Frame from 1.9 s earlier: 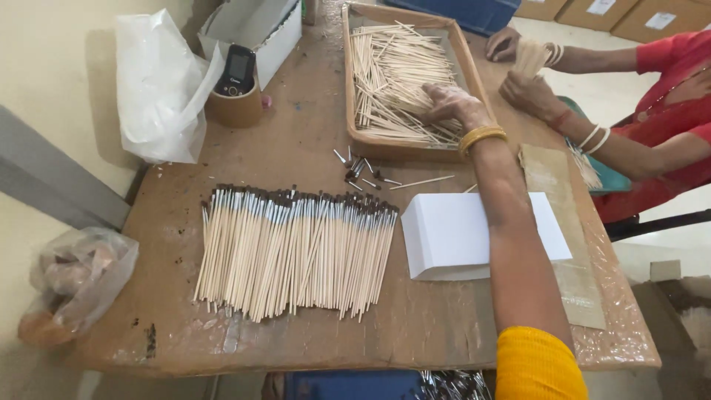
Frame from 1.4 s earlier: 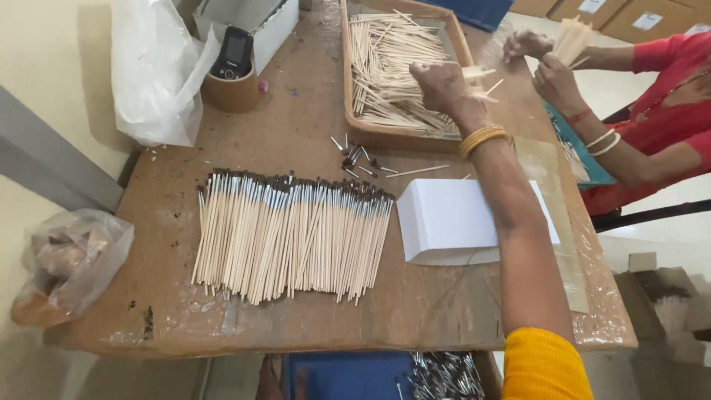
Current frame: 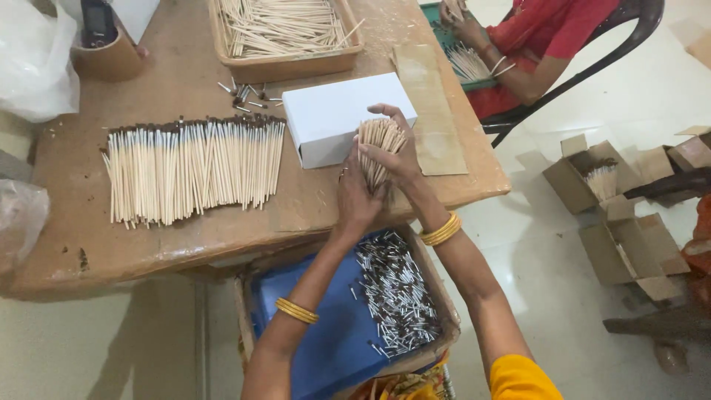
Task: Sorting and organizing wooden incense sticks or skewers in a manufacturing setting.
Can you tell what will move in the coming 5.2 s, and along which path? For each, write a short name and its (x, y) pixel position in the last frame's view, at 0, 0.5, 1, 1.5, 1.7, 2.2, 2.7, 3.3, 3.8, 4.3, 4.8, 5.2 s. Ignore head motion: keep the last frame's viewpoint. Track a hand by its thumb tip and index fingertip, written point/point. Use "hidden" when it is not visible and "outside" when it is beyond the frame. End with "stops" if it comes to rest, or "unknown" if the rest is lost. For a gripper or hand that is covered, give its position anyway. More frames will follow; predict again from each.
large bundle of wooden sticks: (379, 147) (379, 212) (332, 323) (338, 330) (338, 329) (334, 327) (336, 323) (334, 324) (337, 328) (335, 328) (331, 330) (339, 329)
small bunch of wooden sticks: hidden hidden hidden hidden hidden hidden (388, 324) (380, 318) (379, 318) (372, 317) (390, 360) (378, 315)
left hand: (390, 181)/(353, 138) (395, 242)/(386, 221) (349, 334)/(347, 315) (355, 341)/(351, 322) (355, 339)/(352, 321) (350, 336)/(346, 318) (355, 335)/(350, 315) (353, 334)/(348, 316) (354, 339)/(349, 315) (352, 340)/(346, 317) (348, 337)/(343, 319) (357, 338)/(351, 314)
right hand: (362, 147)/(370, 112) (363, 212)/(362, 185) (371, 343)/(365, 330) (357, 325)/(354, 316) (357, 326)/(356, 317) (369, 352)/(353, 349) (375, 327)/(377, 321) (377, 303)/(374, 309) (363, 320)/(361, 316) (368, 306)/(366, 312) (360, 356)/(354, 346) (356, 325)/(357, 317)

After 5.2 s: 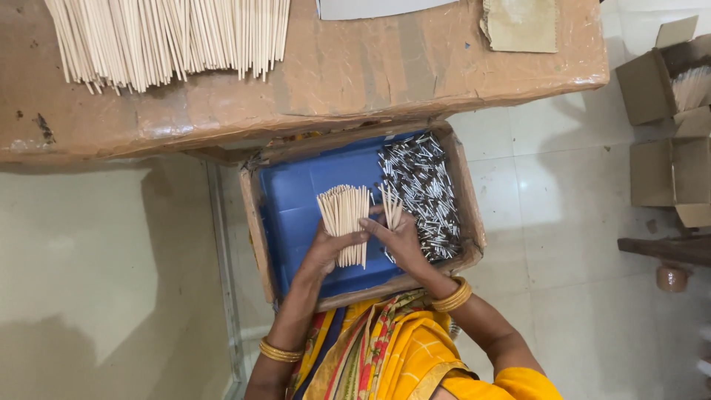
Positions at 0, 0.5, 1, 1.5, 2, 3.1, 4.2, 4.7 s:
small bunch of wooden sticks: (392, 214) (398, 212) (398, 212) (386, 254) (383, 256) (398, 216) (382, 261) (387, 229)
left hand: (366, 236)/(362, 209) (362, 231)/(360, 214) (364, 234)/(360, 213) (360, 232)/(356, 213) (358, 231)/(354, 212) (361, 237)/(357, 217) stops
right hand: (366, 222)/(368, 214) (393, 204)/(388, 212) (388, 208)/(384, 210) (375, 243)/(362, 239) (376, 247)/(360, 239) (386, 209)/(381, 215) (374, 250)/(365, 244) (368, 232)/(372, 226)

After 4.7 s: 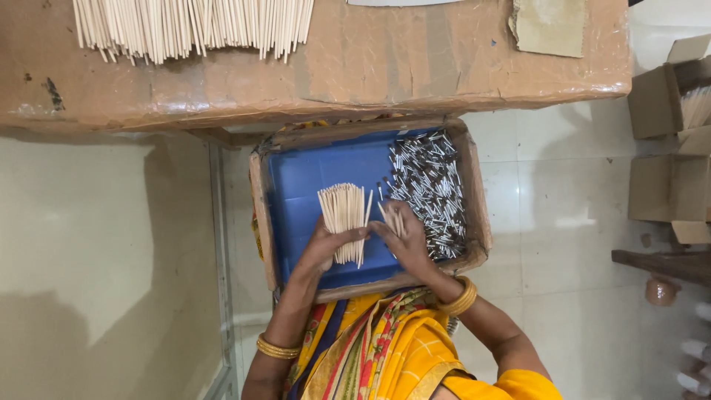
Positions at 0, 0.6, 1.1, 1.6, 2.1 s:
small bunch of wooden sticks: (394, 223) (391, 230) (385, 256) stops
right hand: (375, 225)/(379, 220) (381, 231)/(380, 222) (378, 247)/(363, 240) stops

